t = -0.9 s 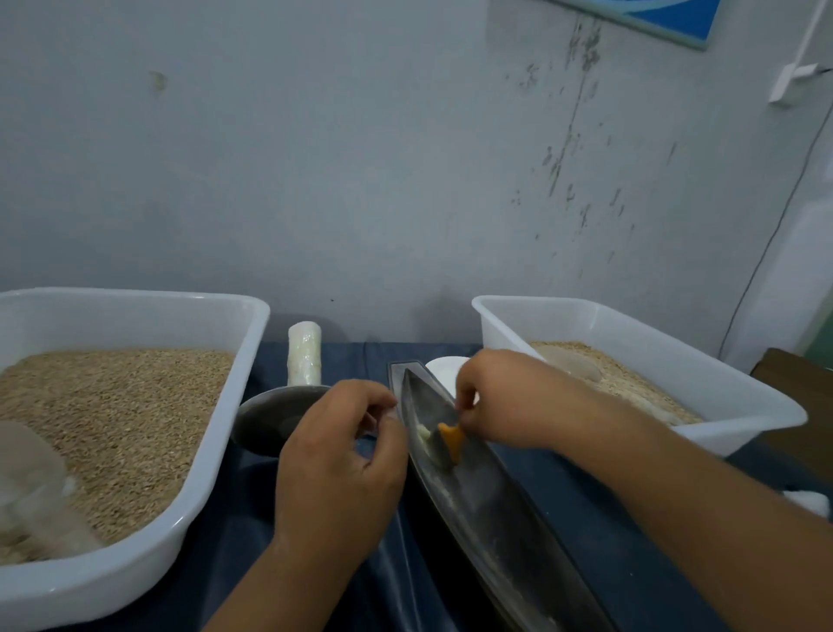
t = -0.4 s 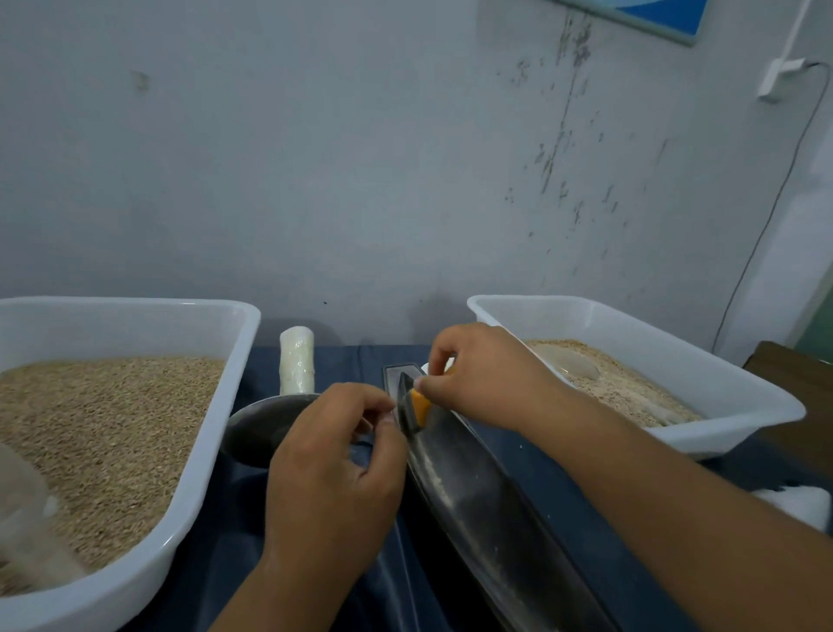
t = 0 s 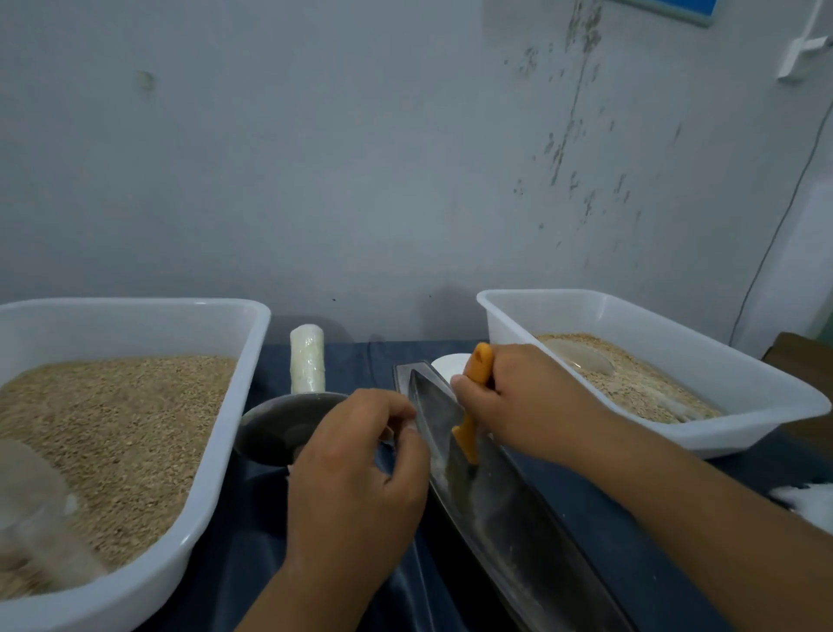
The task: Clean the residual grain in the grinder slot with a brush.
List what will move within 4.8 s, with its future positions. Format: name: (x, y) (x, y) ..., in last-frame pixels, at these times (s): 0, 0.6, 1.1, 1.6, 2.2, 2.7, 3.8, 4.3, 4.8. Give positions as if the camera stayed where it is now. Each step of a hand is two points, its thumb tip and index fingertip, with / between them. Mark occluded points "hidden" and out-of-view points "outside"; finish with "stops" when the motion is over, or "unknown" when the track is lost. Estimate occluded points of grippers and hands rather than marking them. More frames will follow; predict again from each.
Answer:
orange-handled brush: (469, 424) (468, 387) (448, 416) (448, 444) (481, 427) (500, 445) (548, 504) (543, 433) (654, 490)
boat-shaped metal grinder trough: (505, 515) (505, 515) (505, 515) (505, 515) (505, 515) (505, 515) (505, 515) (505, 515) (473, 524)
left hand: (418, 429)/(425, 425) (409, 418)/(417, 422) (403, 420)/(412, 424) (387, 412)/(395, 409) (374, 403)/(381, 400) (385, 406)/(395, 401) (407, 420)/(415, 419) (406, 421)/(412, 415) (436, 385)/(411, 399)
right hand: (449, 363)/(490, 399) (473, 360)/(481, 388) (444, 375)/(461, 408) (437, 395)/(476, 429) (478, 358)/(497, 405) (501, 400)/(519, 430) (507, 421)/(531, 453) (540, 355)/(549, 391) (676, 463)/(665, 490)

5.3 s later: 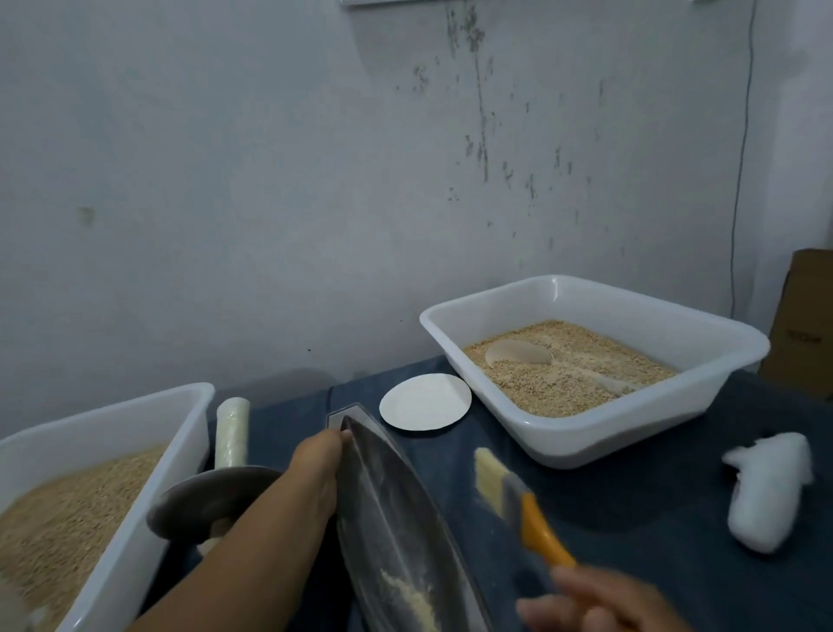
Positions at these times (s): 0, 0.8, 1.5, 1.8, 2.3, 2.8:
orange-handled brush: (540, 537) (583, 547) (604, 279) (628, 259) (590, 245) (602, 250)
boat-shaped metal grinder trough: (406, 554) (422, 553) (487, 286) (518, 285) (547, 257) (567, 237)
left hand: (353, 438)/(353, 449) (356, 452)/(368, 450) (415, 215)/(441, 237) (472, 207)/(486, 230) (543, 167)/(514, 178) (585, 178)/(558, 143)
right hand: (566, 571)/(540, 603) (596, 564)/(536, 550) (590, 288)/(563, 297) (646, 263)/(632, 245) (611, 233)/(587, 243) (630, 242)/(605, 249)

